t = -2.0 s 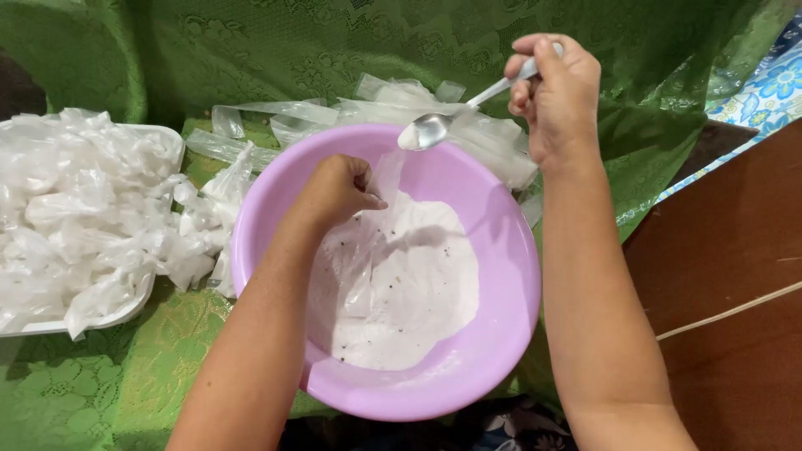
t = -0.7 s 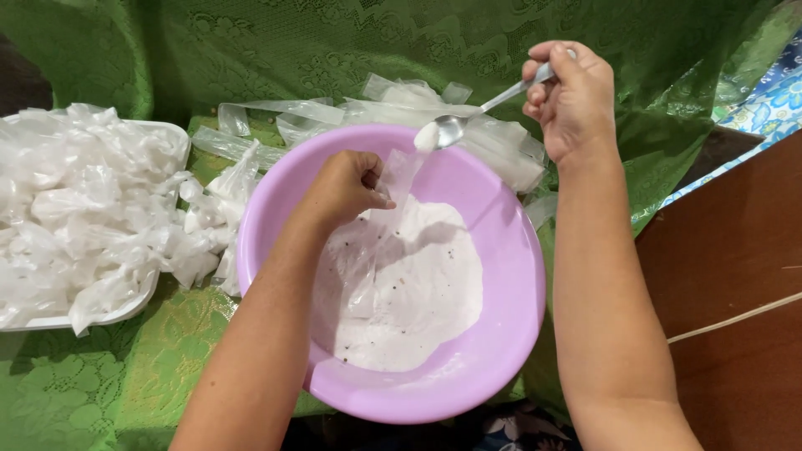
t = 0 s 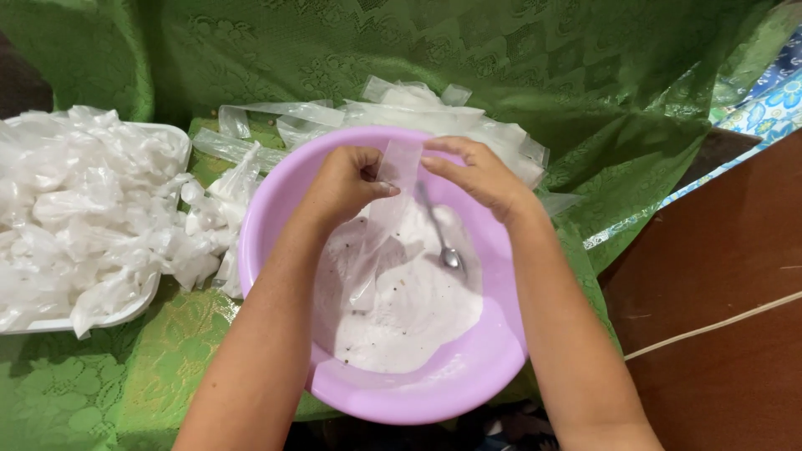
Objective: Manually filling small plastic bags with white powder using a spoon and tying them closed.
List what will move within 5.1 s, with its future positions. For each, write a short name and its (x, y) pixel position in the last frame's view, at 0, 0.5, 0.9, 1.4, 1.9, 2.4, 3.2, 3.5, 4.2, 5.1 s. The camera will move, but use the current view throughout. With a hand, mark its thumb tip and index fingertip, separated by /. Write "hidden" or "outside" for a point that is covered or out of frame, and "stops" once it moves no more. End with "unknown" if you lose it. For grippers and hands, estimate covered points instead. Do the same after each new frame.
small clear plastic bag: (382, 215) (417, 157) (430, 168) (405, 153) (412, 148) (399, 175) (386, 184) (389, 171) (375, 172) (386, 181)
left hand: (392, 195)/(389, 186) (378, 222)/(376, 191) (382, 203)/(386, 177) (413, 148)/(420, 173) (405, 156)/(411, 179) (391, 204)/(380, 197) (391, 156)/(393, 168) (393, 163)/(395, 165) (377, 168)/(376, 165) (386, 173)/(387, 184)
right hand: (424, 162)/(423, 146) (436, 113)/(441, 117) (453, 108)/(459, 115) (456, 91)/(454, 102) (391, 148)/(402, 119) (438, 145)/(433, 170) (395, 152)/(400, 181) (413, 146)/(416, 170) (377, 184)/(378, 177) (391, 185)/(388, 187)

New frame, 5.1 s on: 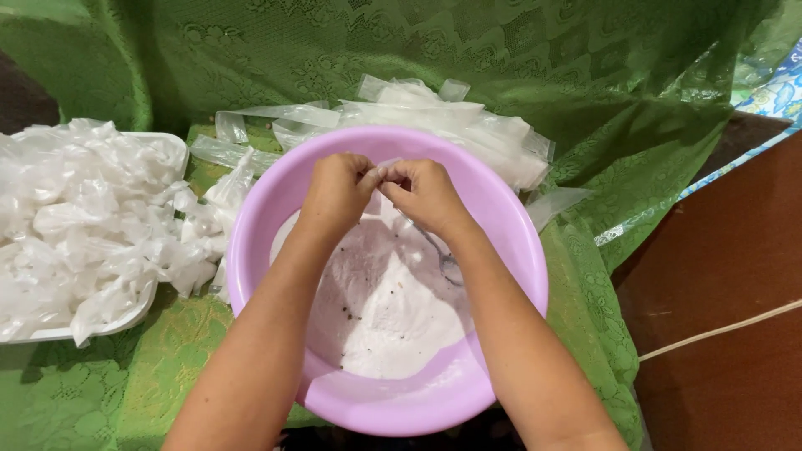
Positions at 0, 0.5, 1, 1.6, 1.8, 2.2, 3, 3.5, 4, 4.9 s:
metal spoon: (435, 248) (435, 248) (435, 248) (435, 248) (435, 248) (435, 248) (435, 248) (435, 248) (428, 237) (426, 204)
small clear plastic bag: (377, 182) (377, 178) (390, 181) (234, 128) (237, 190) hidden hidden hidden hidden hidden
small clear plastic bag: hidden hidden hidden hidden hidden hidden (342, 178) (352, 202) (351, 173) (364, 177)
left hand: (378, 173)/(379, 184) (369, 169)/(371, 173) (392, 182)/(391, 173) (222, 145)/(225, 131) (232, 177)/(225, 183) (346, 184)/(342, 179) (360, 164)/(374, 169) (343, 158)/(347, 157) (368, 192)/(351, 180) (365, 194)/(346, 185)
right hand: (381, 185)/(380, 188) (387, 179)/(382, 176) (406, 154)/(402, 153) (377, 204)/(375, 198) (367, 236)/(365, 220) (407, 147)/(401, 134) (358, 261)/(356, 245) (377, 282)/(379, 281) (410, 220)/(414, 216) (443, 171)/(431, 175)

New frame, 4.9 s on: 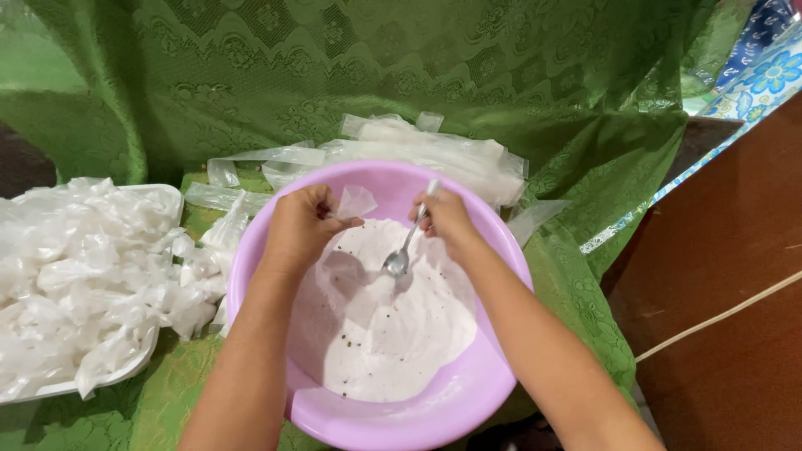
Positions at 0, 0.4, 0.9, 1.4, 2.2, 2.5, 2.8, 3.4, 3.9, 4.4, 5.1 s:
metal spoon: (412, 231) (448, 164) (434, 128) (401, 227) (403, 114) (395, 189) (388, 222) (410, 118) (388, 203) (420, 170) (390, 200)
small clear plastic bag: (352, 210) (360, 216) (350, 211) (349, 226) (339, 217) (336, 234) (333, 230) (338, 207) (331, 214) (341, 212) (338, 213)
left hand: (354, 226)/(336, 220) (363, 232)/(352, 219) (362, 211)/(342, 223) (345, 229)/(344, 218) (342, 215)/(341, 214) (345, 204)/(345, 193) (347, 206)/(338, 198) (350, 206)/(318, 213) (341, 195)/(332, 187) (344, 215)/(335, 208) (352, 210)/(314, 214)
right hand: (426, 198)/(415, 203) (489, 128)/(479, 128) (474, 87)/(454, 96) (426, 190)/(417, 194) (444, 68)/(426, 80) (429, 146)/(422, 155) (418, 181)/(410, 189) (452, 71)/(439, 79) (417, 162)/(410, 174) (465, 131)/(454, 133) (420, 154)/(410, 164)

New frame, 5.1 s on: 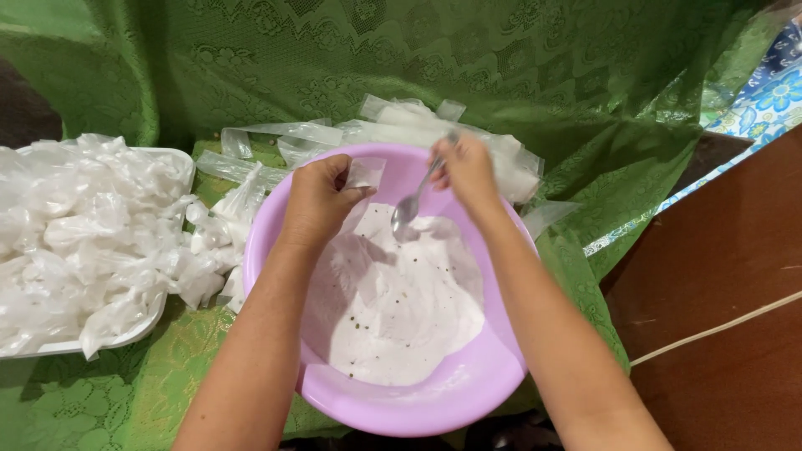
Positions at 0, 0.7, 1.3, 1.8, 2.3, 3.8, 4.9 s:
metal spoon: (424, 183) (449, 102) (428, 217) (425, 195) (443, 234) (421, 217) (475, 113)
small clear plastic bag: (358, 194) (363, 197) (361, 201) (384, 184) (392, 235) (364, 204) (372, 201)
left hand: (371, 192)/(335, 193) (370, 208)/(344, 203) (372, 190)/(366, 176) (382, 191)/(370, 172) (356, 196)/(356, 180) (376, 186)/(366, 169) (388, 193)/(378, 168)
right hand: (444, 142)/(433, 151) (486, 54)/(470, 62) (402, 175)/(396, 181) (403, 150)/(405, 159) (407, 203)/(411, 207) (412, 167)/(416, 193) (517, 53)/(509, 79)

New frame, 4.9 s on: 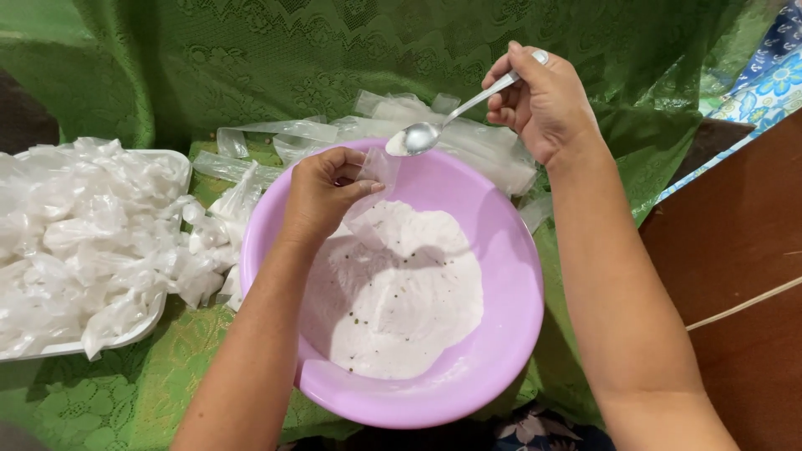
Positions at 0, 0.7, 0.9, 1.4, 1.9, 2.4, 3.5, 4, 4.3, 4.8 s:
metal spoon: (466, 106) (448, 165) (421, 240) (478, 116) (444, 189) (456, 168) (439, 249) stops
small clear plastic bag: (367, 198) (358, 198) (361, 193) (371, 193) (364, 190) (364, 183) (367, 181) (387, 141) (380, 171) (404, 148)
left hand: (383, 189)/(372, 165) (370, 175)/(359, 153) (374, 189)/(367, 166) (380, 199)/(375, 175) (377, 187)/(367, 176) (374, 187)/(366, 175) (365, 167)/(358, 133) (393, 185)/(391, 164) (395, 188)/(398, 179) (393, 232)/(388, 217)
right hand: (508, 44)/(500, 71) (471, 122)/(471, 133) (430, 203)/(426, 217) (524, 62)/(512, 82) (466, 138)/(458, 154) (484, 126)/(477, 145) (368, 174)/(366, 155) (410, 85)/(416, 87) (403, 111)/(406, 117) (437, 98)/(431, 100)

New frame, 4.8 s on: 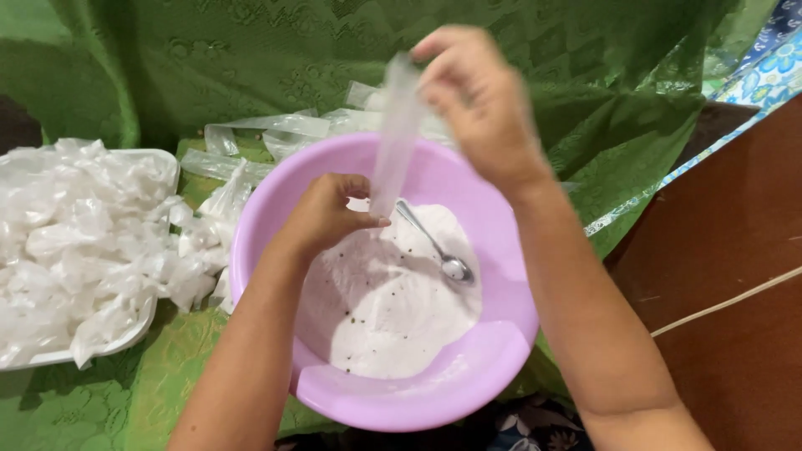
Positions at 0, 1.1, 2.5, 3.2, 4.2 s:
small clear plastic bag: (395, 140) (416, 155) (398, 138) (408, 177) (387, 181)
left hand: (388, 227)/(382, 212) (363, 214)/(363, 198) (395, 150)/(398, 172) (418, 181)/(414, 194) (384, 159)/(387, 175)
right hand: (429, 87)/(422, 89) (454, 100)/(452, 109) (469, 35)/(461, 37) (417, 135)/(404, 152) (414, 148)/(414, 174)

